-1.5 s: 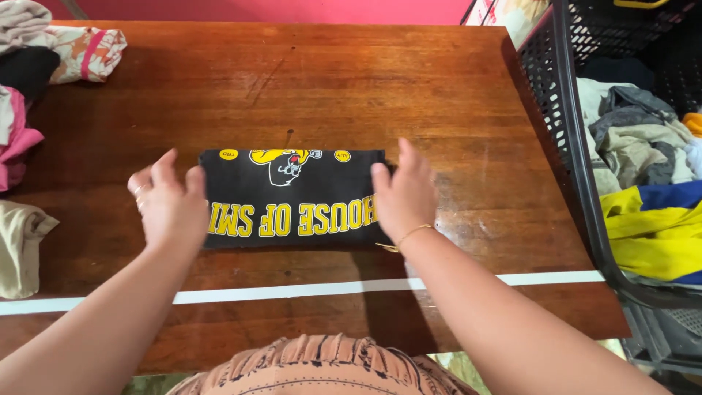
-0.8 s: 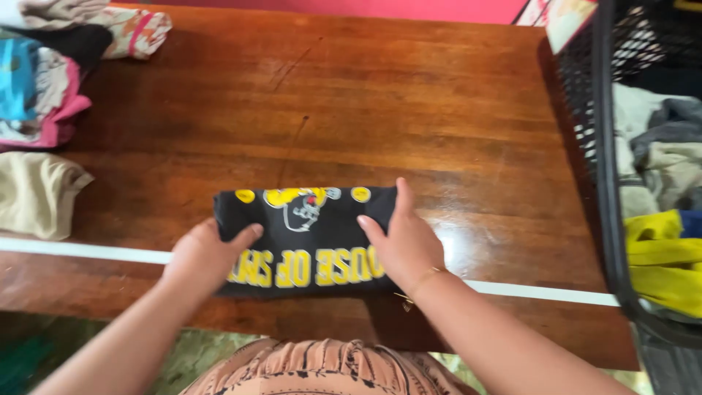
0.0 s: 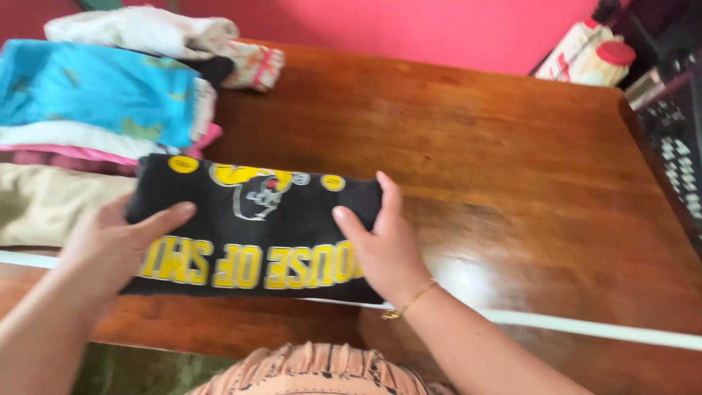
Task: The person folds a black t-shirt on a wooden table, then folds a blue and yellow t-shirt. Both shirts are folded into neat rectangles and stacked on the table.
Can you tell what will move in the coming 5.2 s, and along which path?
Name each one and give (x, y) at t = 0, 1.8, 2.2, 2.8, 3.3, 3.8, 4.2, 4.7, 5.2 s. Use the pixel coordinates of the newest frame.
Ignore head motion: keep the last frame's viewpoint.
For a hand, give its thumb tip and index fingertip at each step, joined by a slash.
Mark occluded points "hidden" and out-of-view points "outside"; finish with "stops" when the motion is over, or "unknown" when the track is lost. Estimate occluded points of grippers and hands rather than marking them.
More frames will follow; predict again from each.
black t-shirt with yellow lettering: (257, 229) (124, 199) hidden hidden hidden hidden hidden hidden hidden
right hand: (342, 216)/(380, 176) (253, 234)/(232, 213) (411, 276)/(395, 266) (536, 312)/(514, 302) outside/(701, 291) outside outside outside outside

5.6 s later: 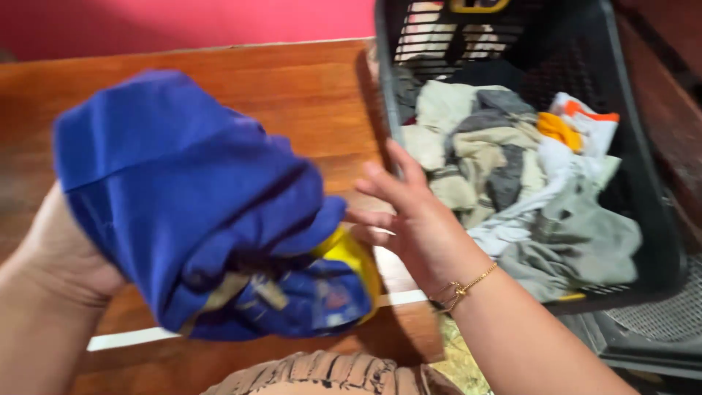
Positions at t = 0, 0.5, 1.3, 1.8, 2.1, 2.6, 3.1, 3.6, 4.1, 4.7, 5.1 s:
blue and yellow t-shirt: (214, 208) (121, 207) (70, 224) (0, 237) outside outside (115, 249) (39, 191) (118, 158) (128, 172) (141, 219)
left hand: (154, 133)/(194, 125) outside outside outside outside (48, 217)/(71, 179) (52, 320)/(70, 310) (112, 252)/(97, 220) (90, 200)/(107, 178) (153, 273)/(176, 247) (114, 237)/(151, 211)
right hand: (378, 171)/(389, 145) (207, 139)/(222, 123) (166, 225)/(182, 236) (193, 220)/(214, 175) (176, 102)/(185, 95) outside (281, 273)/(289, 237) (200, 187)/(204, 158) (223, 239)/(241, 207) (283, 264)/(276, 252) (245, 203)/(272, 154)

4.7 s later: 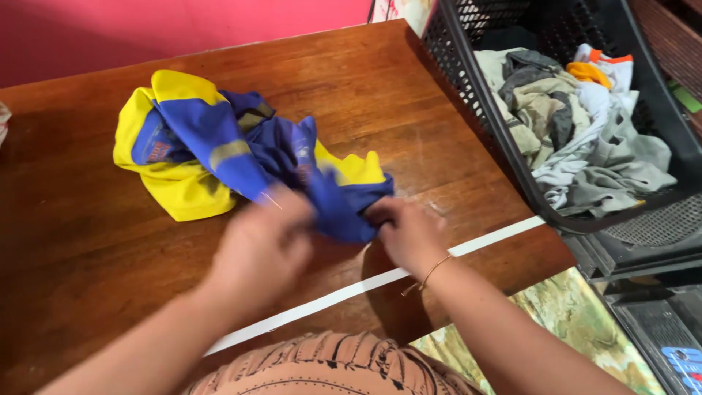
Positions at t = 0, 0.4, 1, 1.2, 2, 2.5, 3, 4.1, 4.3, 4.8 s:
blue and yellow t-shirt: (258, 154) (272, 196) (284, 212) (295, 215) (267, 241) (245, 222) (250, 200) (245, 196) (236, 187) (240, 154)
left hand: (302, 239)/(315, 214) (250, 216)/(273, 190) (211, 307)/(201, 297) (269, 232)/(269, 198) (251, 198)/(272, 162) (201, 211)/(178, 189) (216, 175)/(205, 114) (253, 338)/(258, 307) (261, 298)/(261, 275) (248, 195)/(229, 193)
right hand: (383, 226)/(372, 218) (341, 176)/(356, 128) (437, 144)/(426, 133) (386, 141)/(396, 130) (309, 200)/(297, 203) (349, 117)/(336, 100) (357, 125)/(374, 85) (354, 294)/(348, 294) (348, 244)/(344, 241) (352, 174)/(363, 169)

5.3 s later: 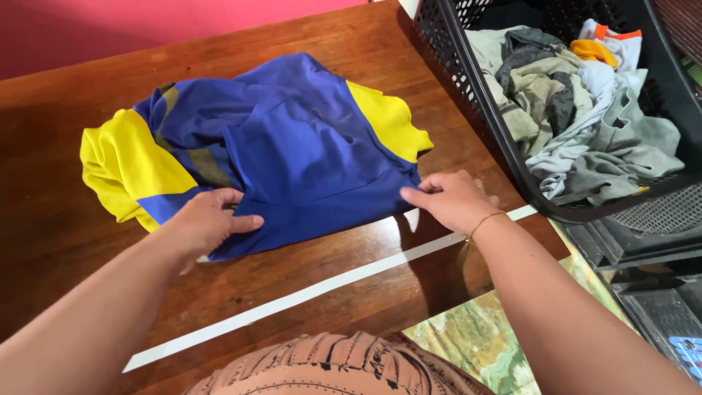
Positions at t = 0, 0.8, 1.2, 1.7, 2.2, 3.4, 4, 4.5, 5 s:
blue and yellow t-shirt: (263, 156) (260, 172) (257, 170) (262, 162) (273, 162) (262, 153) (273, 148) (271, 154) (232, 166)
left hand: (267, 225)/(259, 206) (244, 149)/(206, 122) (250, 177)/(257, 173) (229, 129)/(193, 73) (312, 249)/(311, 229) (97, 249)/(93, 238) (124, 214)/(139, 205) (69, 219)/(87, 220) outside
right hand: (405, 197)/(417, 201) (315, 129)/(314, 92) (315, 146)/(323, 130) (389, 83)/(387, 56) (436, 207)/(441, 200) (234, 212)/(233, 209) (267, 227)/(269, 216) (261, 218)/(271, 226) (230, 238)/(243, 234)

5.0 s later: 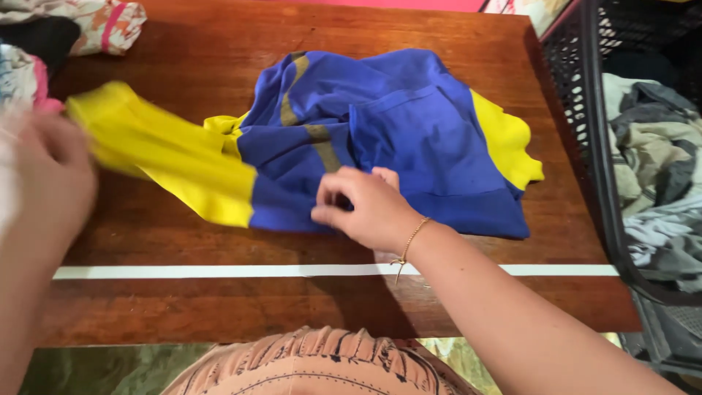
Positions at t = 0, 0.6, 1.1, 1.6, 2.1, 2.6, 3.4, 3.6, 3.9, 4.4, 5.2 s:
blue and yellow t-shirt: (329, 148) (328, 158) (313, 162) (328, 177) (309, 181) (320, 184) (320, 181) (314, 167) (308, 165) (317, 164) (332, 164)
left hand: (65, 129)/(61, 115) (139, 220)/(103, 241) (50, 250)/(50, 223) (229, 160)/(217, 146) (127, 113)/(132, 98) (242, 160)/(237, 164) (202, 131)/(208, 142) (29, 83)/(54, 93) (187, 167)/(171, 141) (177, 192)/(154, 157) (248, 307)/(246, 271)
right hand: (317, 216)/(328, 215) (304, 240)/(319, 245) (296, 226)/(319, 235) (344, 157)/(332, 141) (373, 116)/(367, 121) (368, 88)/(371, 74) (360, 154)/(379, 122) (369, 148)/(397, 119) (321, 149)/(319, 118) (327, 181)/(328, 146) (296, 273)/(287, 272)

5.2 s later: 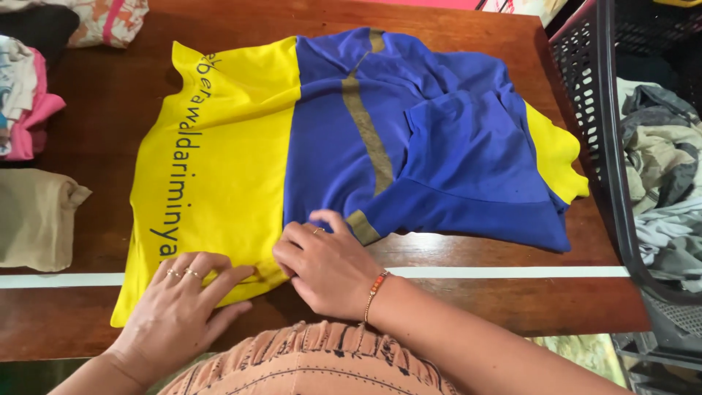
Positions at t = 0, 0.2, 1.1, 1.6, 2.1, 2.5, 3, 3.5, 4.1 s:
blue and yellow t-shirt: (335, 159) (343, 157) (348, 139) (350, 138) (339, 137) (365, 139) (341, 138) (333, 141) (353, 147)
left hand: (248, 304)/(245, 266) (194, 298)/(217, 264) (154, 164)/(141, 146) (147, 199)/(131, 158) (290, 140)/(301, 120) (397, 133)/(400, 109) (378, 137)/(386, 76) (379, 226)/(377, 180) (363, 243)/(371, 201)
right hand: (297, 269)/(288, 268) (302, 268)/(305, 243) (408, 190)/(403, 171) (472, 202)/(481, 183) (521, 155)/(523, 148) (501, 150)/(508, 148) (529, 163)/(527, 162) (564, 208)/(567, 212) (576, 208)/(588, 215)

